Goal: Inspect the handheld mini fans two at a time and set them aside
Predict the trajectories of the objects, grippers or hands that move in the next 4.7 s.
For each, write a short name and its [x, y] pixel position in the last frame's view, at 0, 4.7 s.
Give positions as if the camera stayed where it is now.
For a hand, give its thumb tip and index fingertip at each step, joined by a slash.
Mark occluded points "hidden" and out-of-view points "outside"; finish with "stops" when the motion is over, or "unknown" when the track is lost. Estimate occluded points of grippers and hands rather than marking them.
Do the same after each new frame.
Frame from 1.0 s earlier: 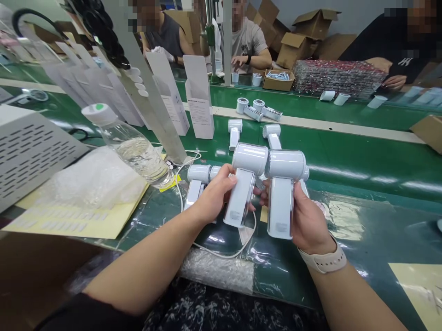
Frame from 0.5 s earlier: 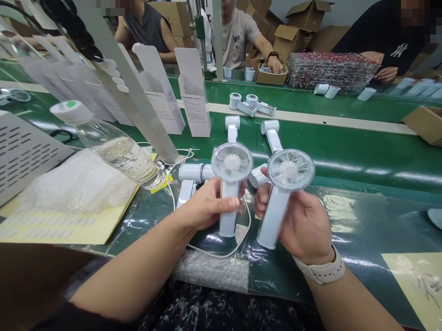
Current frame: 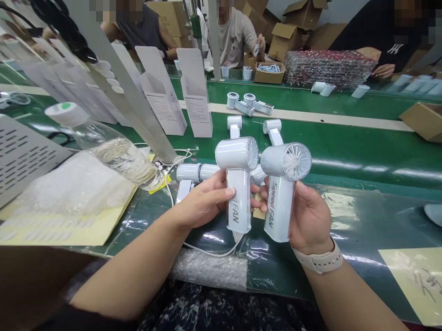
light blue mini fan: [238, 182] [433, 203]
light blue mini fan: [282, 188] outside
light blue mini fan: [274, 131] [309, 123]
right hand: [295, 178]/[274, 180] [289, 133]/[298, 136]

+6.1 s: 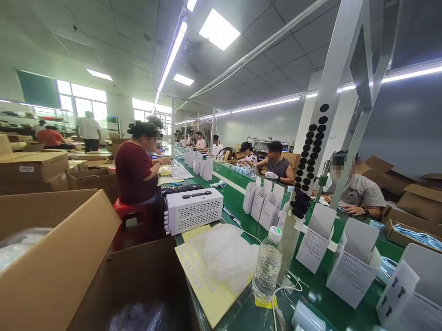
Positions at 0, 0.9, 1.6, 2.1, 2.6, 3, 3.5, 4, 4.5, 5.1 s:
light blue mini fan: hidden outside [341, 303] [342, 306] [333, 296] [329, 286] [342, 301] [348, 312] [335, 305] [352, 317]
light blue mini fan: hidden hidden outside outside outside [396, 321] outside outside outside outside

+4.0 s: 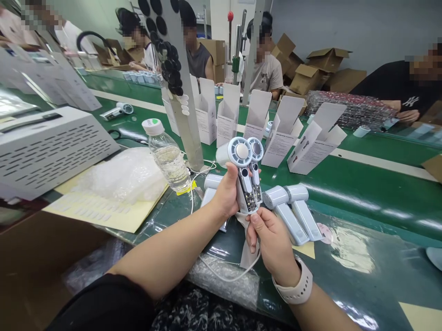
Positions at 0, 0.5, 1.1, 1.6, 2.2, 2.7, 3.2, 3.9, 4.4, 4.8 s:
light blue mini fan: [241, 171] [235, 171] [247, 170] [269, 197] [261, 171] [264, 174] [257, 172] [258, 171] [259, 174] [267, 182]
light blue mini fan: [255, 169] [255, 169] [262, 167] [293, 163] [299, 187] [297, 187] [296, 191] [295, 191] [299, 191] [296, 194]
white charging cable: [229, 280] [229, 270] [241, 269] [238, 264] stops
left hand: [224, 162]/[249, 177] [218, 156]/[246, 176] [235, 157]/[256, 170] [268, 206]/[263, 193] [273, 194]/[266, 177] [273, 198]/[271, 177] [269, 189]/[265, 173] [269, 185]/[265, 172] [272, 186]/[260, 178] [264, 177]/[259, 177]
right hand: [251, 209]/[247, 223] [255, 206]/[254, 223] [269, 202]/[269, 223] [284, 202]/[280, 175] [285, 205]/[283, 193] [289, 199]/[282, 195] [291, 196]/[283, 190] [290, 195]/[282, 196] [303, 189]/[289, 197] [310, 187]/[285, 185]

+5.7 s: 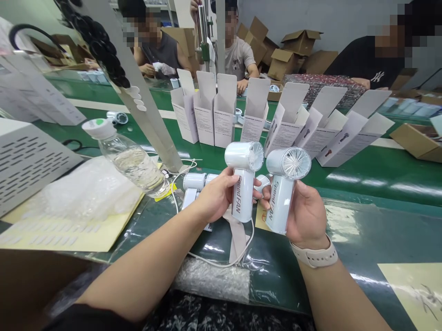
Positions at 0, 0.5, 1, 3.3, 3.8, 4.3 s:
light blue mini fan: [242, 177] [251, 179] [250, 181] [221, 324] [316, 237] outside
light blue mini fan: [283, 186] [285, 186] [283, 188] [304, 255] [341, 264] outside
left hand: [245, 175]/[249, 169] [246, 181]/[241, 173] [250, 182]/[241, 175] outside/[255, 241] [268, 248]/[260, 206] [212, 201]/[209, 177]
right hand: [295, 178]/[277, 182] [291, 175]/[286, 168] [289, 179]/[282, 172] [291, 263]/[303, 216] [328, 257]/[339, 209] [411, 205]/[401, 208]

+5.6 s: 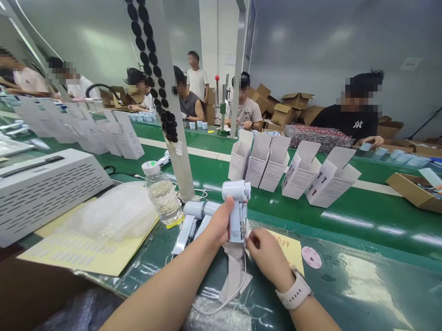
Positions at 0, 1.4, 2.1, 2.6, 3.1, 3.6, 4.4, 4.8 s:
light blue mini fan: [235, 210] [227, 204] [220, 203] [225, 206] [248, 217] [242, 201] [247, 206] [242, 201]
light blue mini fan: [244, 204] [243, 203] [237, 200] [241, 200] [259, 196] [283, 208] [282, 211] [280, 214]
white charging cable: [215, 311] [222, 300] [221, 301] [221, 303] [224, 288] stops
left hand: [231, 194]/[245, 202] [211, 193]/[234, 207] [203, 192]/[228, 205] [210, 201]/[235, 212] [247, 220]/[253, 208] [255, 221]/[251, 203] [259, 226]/[255, 208] [251, 215]/[248, 203]
right hand: [248, 236]/[249, 245] [234, 249]/[239, 262] [241, 235]/[239, 250] [246, 230]/[243, 251] [263, 224]/[259, 212] [277, 219]/[273, 214] [275, 223]/[271, 218] [276, 220]/[272, 219]

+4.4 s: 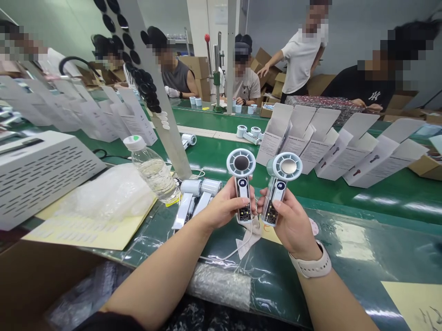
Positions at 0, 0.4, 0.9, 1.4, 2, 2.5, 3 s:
light blue mini fan: [242, 182] [237, 178] [237, 180] [240, 182] [245, 186] [249, 190] [249, 189]
light blue mini fan: [279, 185] [277, 189] [273, 188] [275, 188] [279, 192] [279, 195] [285, 196]
left hand: [254, 201]/[250, 184] [246, 190]/[244, 180] [248, 192]/[243, 183] [248, 194]/[245, 184] [239, 187]/[239, 182] [254, 201]/[253, 189] [249, 184]/[256, 187]
right hand: [271, 197]/[267, 192] [272, 195]/[269, 194] [271, 194]/[266, 193] [270, 195]/[267, 195] [288, 190]/[272, 187] [286, 187]/[272, 186] [295, 189]/[282, 194]

